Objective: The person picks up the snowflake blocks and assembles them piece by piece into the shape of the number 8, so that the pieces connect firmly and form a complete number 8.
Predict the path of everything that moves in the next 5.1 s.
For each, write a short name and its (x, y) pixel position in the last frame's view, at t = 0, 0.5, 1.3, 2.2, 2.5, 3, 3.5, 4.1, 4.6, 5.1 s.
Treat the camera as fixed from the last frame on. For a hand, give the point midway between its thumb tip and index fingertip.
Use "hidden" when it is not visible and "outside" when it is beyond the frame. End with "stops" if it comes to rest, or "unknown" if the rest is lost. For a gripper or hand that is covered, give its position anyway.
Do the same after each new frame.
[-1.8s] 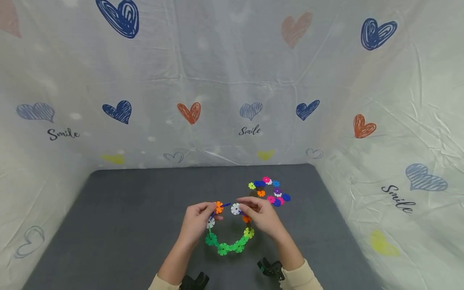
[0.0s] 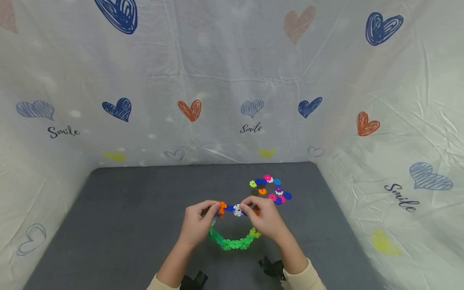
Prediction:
multicolored snowflake block ring: (234, 227) (237, 231) (234, 230) (235, 228) (235, 227) (241, 223) (240, 226) (235, 227) (234, 220) (228, 218)
left hand: (221, 207) (228, 213) (224, 204) (224, 203) (223, 203) (230, 209) (230, 212) (225, 206) (219, 199) (214, 205)
right hand: (239, 209) (239, 212) (231, 211) (233, 212) (232, 213) (242, 207) (244, 206) (238, 206) (243, 199) (243, 196)

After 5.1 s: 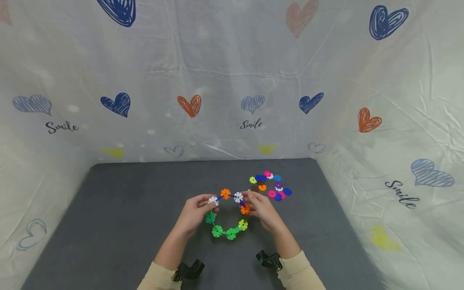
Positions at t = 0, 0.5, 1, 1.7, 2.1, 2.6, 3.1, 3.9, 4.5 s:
multicolored snowflake block ring: (228, 214) (219, 210) (218, 210) (219, 212) (217, 209) (220, 207) (220, 204) (225, 210) (220, 217)
dark blue snowflake block: (288, 192) (288, 192) (288, 192) (288, 193) (290, 195) (260, 203) (238, 209) (233, 212) (224, 205)
left hand: (214, 201) (202, 199) (220, 214) (226, 228) (226, 222) (228, 216) (230, 218) (231, 222) (223, 206)
right hand: (244, 193) (251, 198) (283, 190) (289, 193) (290, 198) (261, 201) (239, 208) (235, 212) (268, 194)

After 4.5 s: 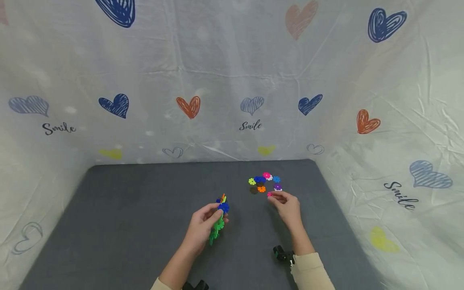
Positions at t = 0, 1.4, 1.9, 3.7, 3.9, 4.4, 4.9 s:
multicolored snowflake block ring: (220, 219) (218, 208) (206, 207) (221, 215) (225, 211) (228, 205) (225, 216)
dark blue snowflake block: (224, 208) (224, 207) (226, 208) (241, 205) (245, 203) (252, 202) (241, 222)
dark blue snowflake block: hidden (265, 196) (244, 204) (245, 200) (250, 198) (256, 196) (247, 221)
right hand: (268, 196) (264, 195) (243, 203) (246, 199) (251, 197) (258, 195) (249, 219)

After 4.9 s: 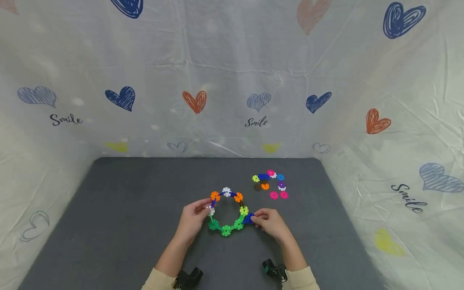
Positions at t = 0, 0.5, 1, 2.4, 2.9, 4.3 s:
multicolored snowflake block ring: (228, 212) (229, 218) (228, 224) (228, 221) (220, 215) (210, 210)
dark blue snowflake block: (244, 219) (244, 231) (228, 246) (228, 245) (235, 228) (228, 209)
dark blue snowflake block: (250, 218) (249, 230) (233, 249) (230, 249) (241, 230) (233, 206)
left hand: (210, 204) (218, 203) (218, 201) (220, 203) (199, 203) (231, 206)
right hand: (252, 216) (224, 201) (228, 203) (230, 201) (248, 202) (253, 180)

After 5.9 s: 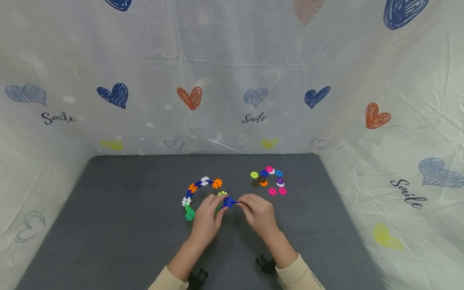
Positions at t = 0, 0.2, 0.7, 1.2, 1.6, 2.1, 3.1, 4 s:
multicolored snowflake block ring: (204, 200) (206, 204) (216, 206) (218, 205) (225, 221) (229, 225) (217, 220) (216, 219)
dark blue snowflake block: (229, 201) (230, 201) (234, 200) (231, 193) (228, 193) (225, 196) (216, 193) (218, 195)
dark blue snowflake block: (237, 202) (238, 202) (242, 200) (237, 189) (232, 186) (226, 189) (217, 186) (221, 188)
dark blue snowflake block: (264, 173) (264, 173) (264, 173) (264, 173) (264, 173) (264, 173) hidden (252, 178)
left hand: (227, 201) (224, 198) (218, 205) (222, 204) (216, 196) (221, 201) (216, 189) (220, 191)
right hand: (236, 204) (238, 203) (239, 202) (234, 198) (233, 206) (235, 205) (259, 173) (253, 176)

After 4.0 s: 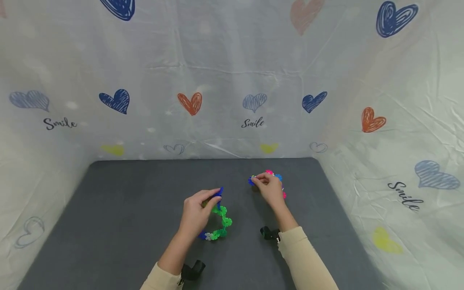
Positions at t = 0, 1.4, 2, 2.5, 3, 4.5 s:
multicolored snowflake block ring: (216, 222) (190, 213) (191, 218) (200, 226) (237, 227) (217, 236)
dark blue snowflake block: (218, 206) hidden hidden hidden (235, 211) (217, 213)
dark blue snowflake block: (218, 199) (226, 204) (226, 207) (229, 206) (232, 205) (215, 207)
dark blue snowflake block: (221, 192) (233, 203) (236, 207) (233, 204) (229, 199) (217, 198)
dark blue snowflake block: (252, 181) (242, 202) (242, 206) (239, 200) (229, 192) (219, 190)
left hand: (220, 195) (229, 204) (231, 208) (232, 207) (230, 199) (215, 193)
right hand: (252, 180) (242, 200) (239, 202) (241, 200) (240, 193) (278, 178)

